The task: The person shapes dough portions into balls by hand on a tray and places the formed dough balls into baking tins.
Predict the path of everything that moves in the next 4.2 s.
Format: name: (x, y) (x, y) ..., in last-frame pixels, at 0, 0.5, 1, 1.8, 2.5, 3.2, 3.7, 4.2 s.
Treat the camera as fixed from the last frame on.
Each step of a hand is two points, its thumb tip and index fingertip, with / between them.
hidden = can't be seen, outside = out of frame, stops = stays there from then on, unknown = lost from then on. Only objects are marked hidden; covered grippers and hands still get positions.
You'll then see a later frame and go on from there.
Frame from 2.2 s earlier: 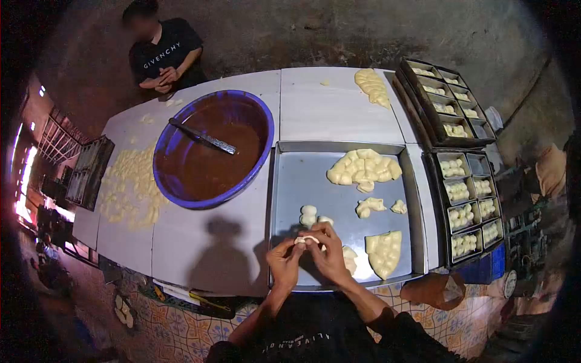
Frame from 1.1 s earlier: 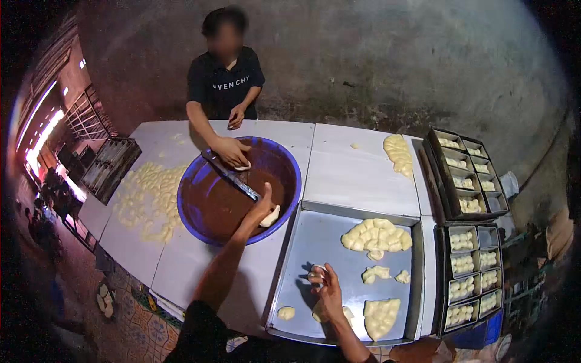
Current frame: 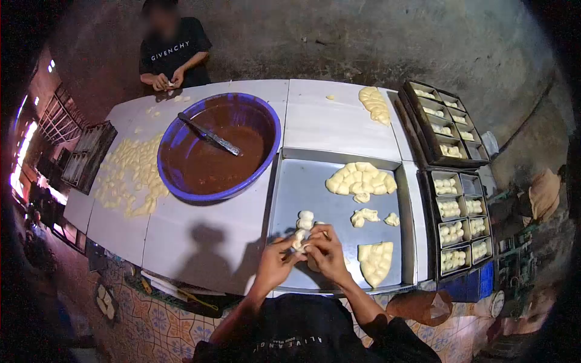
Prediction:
cluster of dough balls: (308, 221) (308, 221) (308, 221) (331, 214) (458, 243) (444, 238) (457, 211) (466, 187)
small dough portion: (300, 240) (308, 259) (324, 217) hidden hidden hidden hidden hidden
left hand: (301, 252)/(300, 237) (306, 253)/(303, 251) (282, 237)/(284, 220) (285, 247)/(284, 237) (299, 251)/(296, 244) (292, 253)/(286, 245) unknown
right hand: (306, 247)/(305, 242) (307, 255)/(305, 245) (325, 221)/(322, 213) (334, 197)/(321, 202) (458, 236)/(461, 235) (441, 235)/(443, 235) unknown

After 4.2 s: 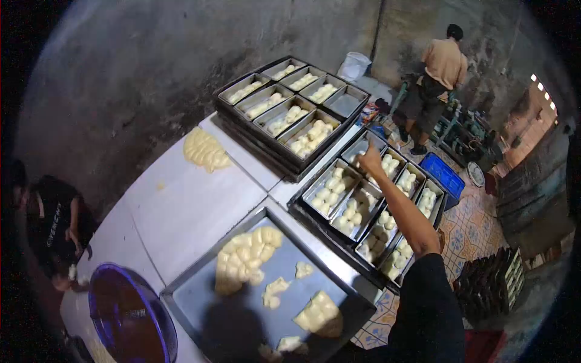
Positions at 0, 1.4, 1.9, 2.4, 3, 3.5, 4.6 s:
small dough portion: (304, 270) outside (226, 354) outside (156, 318) (221, 346) (246, 353)
left hand: outside outside (218, 362)/(216, 353) outside/(230, 357) (131, 301)/(154, 314) (192, 359)/(204, 344) outside
right hand: (362, 151)/(370, 138) outside/(207, 349) (223, 357)/(215, 347) outside/(215, 358) (228, 356)/(214, 327) (234, 343)/(230, 341) (248, 359)/(235, 349)

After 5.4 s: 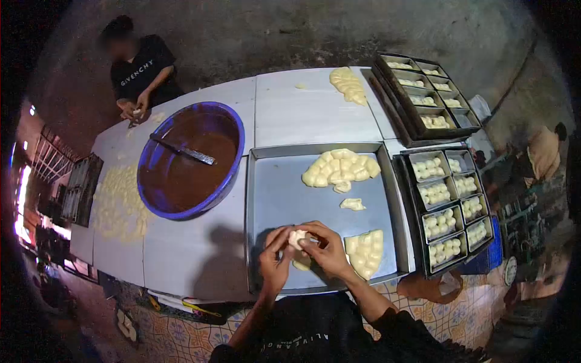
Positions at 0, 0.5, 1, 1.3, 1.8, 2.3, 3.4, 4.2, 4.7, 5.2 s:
small dough portion: (298, 239) (300, 240) (217, 183) (228, 179) (288, 222) (304, 242) (303, 226) stops
small dough portion: (352, 204) (352, 204) (352, 204) (352, 204) (352, 204) (352, 204) (352, 204) (299, 244) (298, 244) (311, 229)
left hand: (293, 241)/(289, 227) (257, 237)/(290, 232) (215, 150)/(215, 177) (205, 148)/(231, 169) (292, 229)/(289, 214) (304, 243)/(301, 244) (307, 243)/(294, 214) (290, 236)/(292, 232) (293, 242)/(296, 239) (235, 228)/(299, 219)
right hand: (300, 240)/(295, 228) (285, 254)/(283, 214) (286, 235)/(295, 196) (283, 222)/(291, 190) (296, 239)/(291, 222) (305, 245)/(301, 239) (314, 218)/(306, 196) (300, 258)/(291, 230) (304, 241)/(300, 232) (302, 245)/(307, 204)

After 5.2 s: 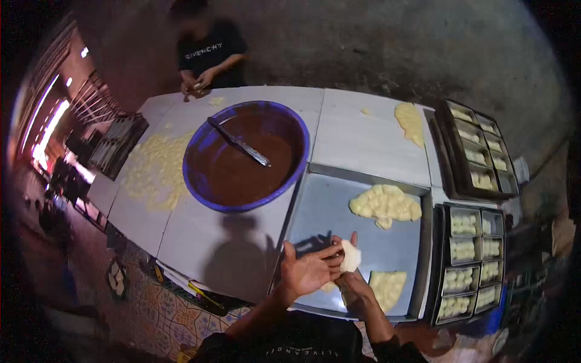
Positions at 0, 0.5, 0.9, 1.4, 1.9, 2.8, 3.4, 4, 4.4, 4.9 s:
small dough portion: (349, 257) (260, 190) (327, 246) (334, 267) (335, 272) (353, 258) stops
small dough portion: (384, 222) (384, 222) (384, 222) (384, 222) (384, 222) (373, 235) (343, 267) (267, 166) (283, 182) (328, 251)
left hand: (283, 239)/(344, 245) (273, 161)/(265, 188) (295, 206)/(329, 229) (332, 273)/(333, 262) (332, 279)/(334, 273) (324, 263)/(325, 259) (337, 268)/(338, 265) (266, 146)/(272, 164) (284, 162)/(281, 182) (304, 223)/(332, 236)
right hand: (339, 270)/(352, 232) (339, 255)/(345, 224) (335, 248)/(323, 243) (338, 273)/(338, 263) (338, 279)/(343, 258) (370, 236)/(373, 236) (364, 257)/(350, 249) (340, 262)/(335, 236) (335, 253)/(332, 236) (336, 250)/(327, 249)

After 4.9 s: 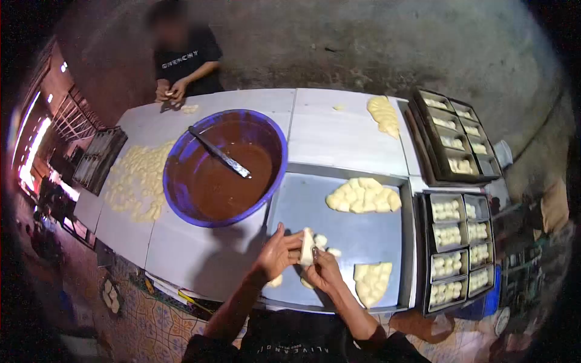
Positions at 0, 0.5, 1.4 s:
small dough portion: (307, 247) (320, 267) (328, 264)
left hand: (278, 220)/(309, 231) (314, 270)/(314, 261) (299, 276)/(295, 254)
right hand: (315, 246)/(306, 246) (329, 262)/(331, 261) (326, 269)/(321, 256)

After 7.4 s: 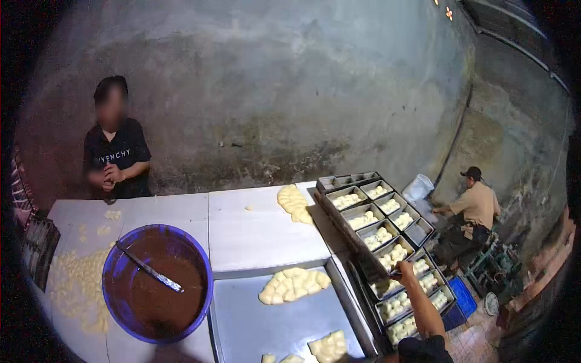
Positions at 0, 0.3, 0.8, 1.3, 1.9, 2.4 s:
dark tray of loaf tins with dough: hidden (378, 232) (381, 254) (386, 258) stops
torn strip of dough: (292, 359) (292, 359) (292, 359) (292, 359) (297, 321) (295, 299)

